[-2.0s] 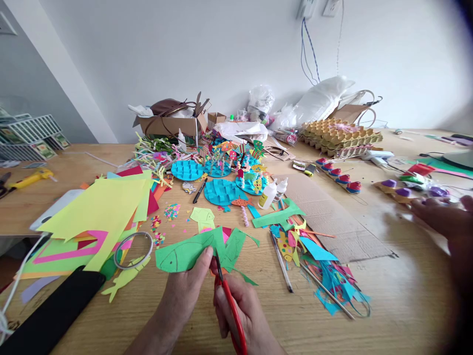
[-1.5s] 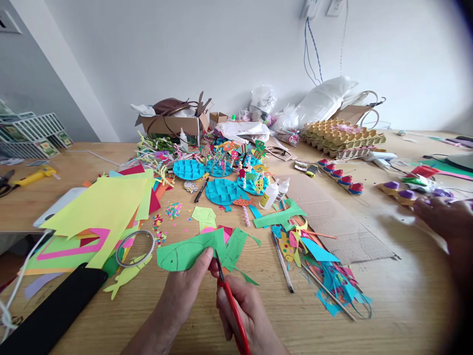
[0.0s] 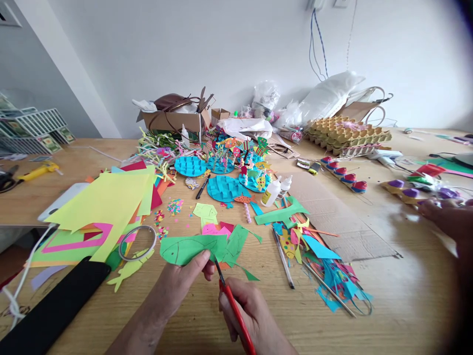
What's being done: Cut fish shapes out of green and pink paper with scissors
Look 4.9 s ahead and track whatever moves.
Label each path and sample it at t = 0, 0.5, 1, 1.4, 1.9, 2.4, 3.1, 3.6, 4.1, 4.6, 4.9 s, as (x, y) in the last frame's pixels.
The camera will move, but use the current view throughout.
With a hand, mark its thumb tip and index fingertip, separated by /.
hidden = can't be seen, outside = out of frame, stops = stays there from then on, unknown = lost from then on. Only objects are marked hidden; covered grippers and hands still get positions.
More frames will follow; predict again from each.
red-handled scissors: (230, 299) (230, 300) (231, 300) (232, 301) (231, 303) (230, 302) (231, 304) (238, 301) (244, 291) (250, 276) (252, 277)
green paper fish: (192, 249) (192, 251) (193, 251) (195, 250) (195, 250) (197, 251) (198, 250) (197, 257) (214, 253) (214, 254) (222, 256)
left hand: (210, 250)/(213, 266) (210, 254)/(214, 270) (210, 255)/(215, 269) (211, 255)/(215, 270) (209, 258)/(214, 274) (211, 258)/(215, 271) (211, 252)/(214, 259) (190, 255)/(204, 250) (211, 255)/(216, 266) (228, 240)/(233, 237) (231, 235)/(225, 248)
right hand: (217, 291)/(233, 317) (218, 292)/(232, 319) (221, 292)/(228, 319) (220, 293)/(231, 318) (218, 298)/(234, 322) (217, 298)/(234, 320) (219, 298)/(238, 314) (225, 295)/(246, 309) (230, 289)/(253, 301) (239, 273)/(249, 291) (238, 269)/(246, 291)

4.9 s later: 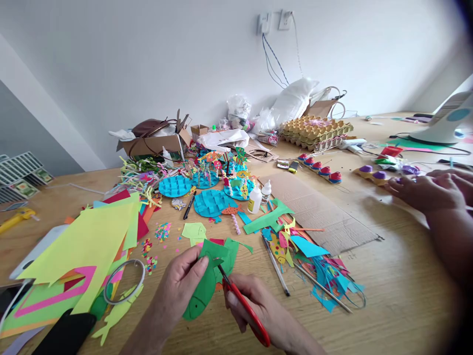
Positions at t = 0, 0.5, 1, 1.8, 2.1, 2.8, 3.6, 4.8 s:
red-handled scissors: (239, 296) (239, 301) (239, 308) (241, 314) (242, 316) (241, 318) (240, 319) (241, 327)
green paper fish: (205, 281) (211, 290) (213, 298) (214, 304) (213, 307) (212, 310) (209, 314) (204, 328)
left hand: (212, 256)/(209, 270) (218, 261)/(210, 275) (218, 267)/(216, 281) (219, 270)/(219, 285) (220, 273)/(221, 288) (220, 274)/(222, 292) (219, 276)/(223, 291) (220, 286)/(225, 300)
right hand: (222, 291)/(235, 313) (225, 293)/(229, 316) (226, 300)/(229, 326) (227, 307)/(235, 331) (226, 306)/(232, 329) (225, 310)/(230, 331) (228, 311)/(239, 330) (224, 318)/(242, 337)

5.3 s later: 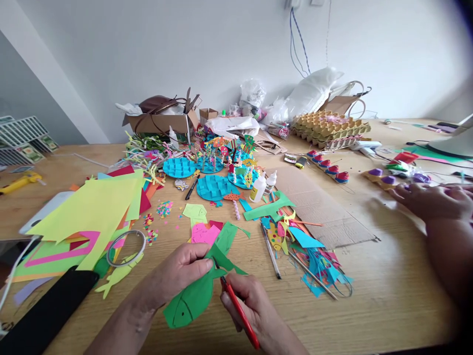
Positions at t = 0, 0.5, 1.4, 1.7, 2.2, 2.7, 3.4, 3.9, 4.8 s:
red-handled scissors: (234, 299) (234, 307) (254, 315) (271, 298) (236, 264) (252, 236) (232, 240) (222, 281) (219, 288)
green paper fish: (196, 296) (203, 302) (215, 313) (206, 303) (200, 294) (208, 233) (194, 225) (178, 217) (183, 223)
right hand: (220, 294)/(236, 309) (221, 301)/(238, 318) (245, 306)/(250, 336) (256, 291)/(261, 310) (227, 275)/(227, 272) (232, 239)/(238, 238) (211, 244)/(222, 243) (211, 276)/(221, 295) (209, 280)/(224, 297)

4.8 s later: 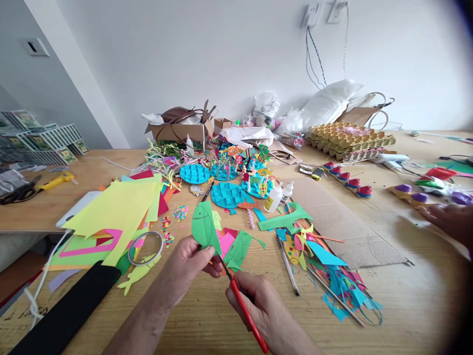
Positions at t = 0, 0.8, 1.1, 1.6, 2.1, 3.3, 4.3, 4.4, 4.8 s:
green paper fish: (205, 228) (210, 229) (211, 230) (215, 233) (217, 234) (221, 239) (223, 242) stops
right hand: (228, 288)/(243, 306) (228, 288)/(246, 308) (229, 289)/(247, 308) (230, 289)/(250, 311) (232, 289)/(253, 311) (235, 294)/(251, 311) stops

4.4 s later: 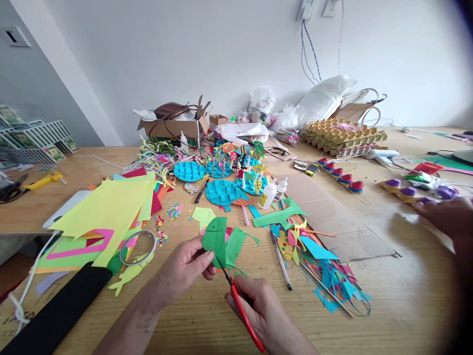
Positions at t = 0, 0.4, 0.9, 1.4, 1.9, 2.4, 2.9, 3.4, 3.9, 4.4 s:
green paper fish: (215, 240) (215, 240) (216, 241) (212, 242) (216, 240) (213, 246) (213, 246) (213, 246) stops
left hand: (218, 253)/(223, 257) (219, 253)/(221, 259) (221, 254)/(221, 261) (219, 251)/(221, 255) (224, 249)/(223, 248) (225, 254)/(216, 271) stops
right hand: (227, 292)/(243, 308) (226, 293)/(242, 308) (226, 292)/(243, 310) (225, 295)/(242, 311) (223, 288)/(230, 312) (231, 285)/(227, 310) (233, 285)/(230, 308) (229, 287)/(232, 313) (225, 289)/(237, 312) (224, 288)/(231, 312)

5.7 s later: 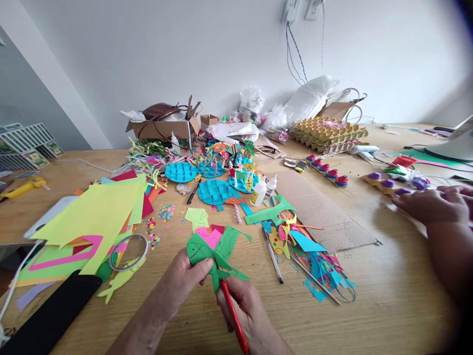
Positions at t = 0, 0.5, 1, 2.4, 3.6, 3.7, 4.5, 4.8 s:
green paper fish: (205, 254) (204, 253) (205, 257) (204, 264) (208, 264) (208, 263) (206, 264) (208, 267)
left hand: (214, 260)/(206, 272) (211, 257)/(205, 271) (212, 259)/(206, 273) (212, 265)/(210, 277) (216, 262)/(211, 282) (216, 263)/(210, 282) (214, 257)/(212, 271) (216, 260)/(212, 277)
right hand: (215, 287)/(228, 310) (216, 287)/(228, 308) (216, 288)/(223, 307) (216, 293)/(226, 316) (217, 292)/(210, 309) (218, 292)/(209, 310) (216, 292)/(222, 316) (214, 290)/(211, 314)

